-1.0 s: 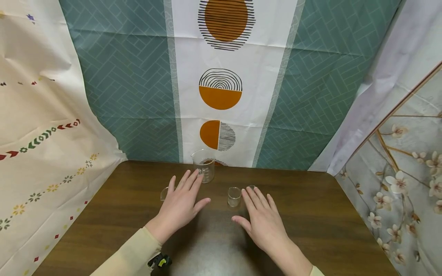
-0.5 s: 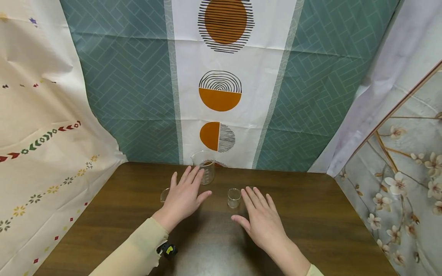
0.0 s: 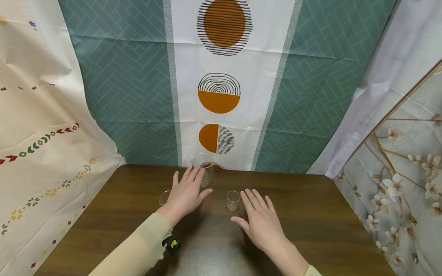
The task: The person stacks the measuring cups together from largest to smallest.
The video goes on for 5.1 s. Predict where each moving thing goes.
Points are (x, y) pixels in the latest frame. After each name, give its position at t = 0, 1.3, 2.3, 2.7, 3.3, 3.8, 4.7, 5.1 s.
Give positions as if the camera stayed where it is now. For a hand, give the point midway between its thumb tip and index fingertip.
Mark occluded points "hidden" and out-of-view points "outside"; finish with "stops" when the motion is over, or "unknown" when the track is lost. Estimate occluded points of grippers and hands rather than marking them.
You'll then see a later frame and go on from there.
large glass beaker: (203, 169) (203, 169) (203, 174) (204, 178) (204, 184) (204, 190) (207, 197) (208, 202)

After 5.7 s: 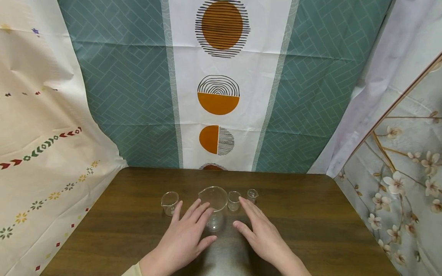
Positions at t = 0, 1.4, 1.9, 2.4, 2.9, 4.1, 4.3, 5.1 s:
large glass beaker: (213, 209) (224, 219) (226, 220) (230, 222) (233, 224) (236, 226) stops
left hand: (212, 224) (221, 237) (223, 239) (224, 241) (226, 243) (228, 245) (228, 246) (225, 238)

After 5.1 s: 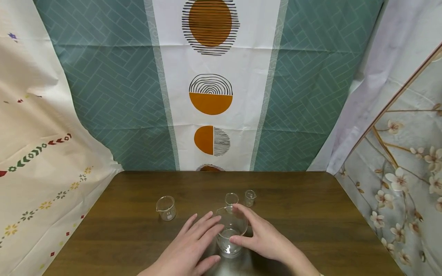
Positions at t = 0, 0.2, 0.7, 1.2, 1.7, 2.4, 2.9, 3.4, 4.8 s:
left hand: (220, 244) (218, 239) (209, 226) (202, 220) (200, 219) (190, 208) (190, 209) (188, 209) (171, 199)

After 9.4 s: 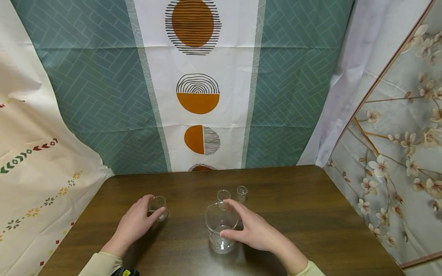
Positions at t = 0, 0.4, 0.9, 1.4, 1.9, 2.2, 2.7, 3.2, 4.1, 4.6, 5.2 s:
medium glass beaker: (158, 208) (159, 208) (159, 208) (161, 207) (162, 206) (164, 205) (167, 205) (171, 204) (178, 203) (182, 203) (187, 202)
left hand: (157, 205) (157, 205) (157, 205) (160, 203) (161, 203) (162, 202) (166, 201) (170, 201) (178, 201) (182, 201) (187, 202)

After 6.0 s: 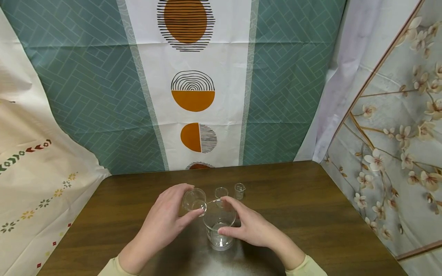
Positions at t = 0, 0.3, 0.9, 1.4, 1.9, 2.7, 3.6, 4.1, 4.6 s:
medium glass beaker: (195, 202) (198, 203) (203, 204) (208, 206) (212, 209) (213, 211) (215, 214) stops
left hand: (196, 201) (199, 202) (204, 203) (209, 205) (213, 208) (214, 209) (216, 210) (216, 212) (218, 213)

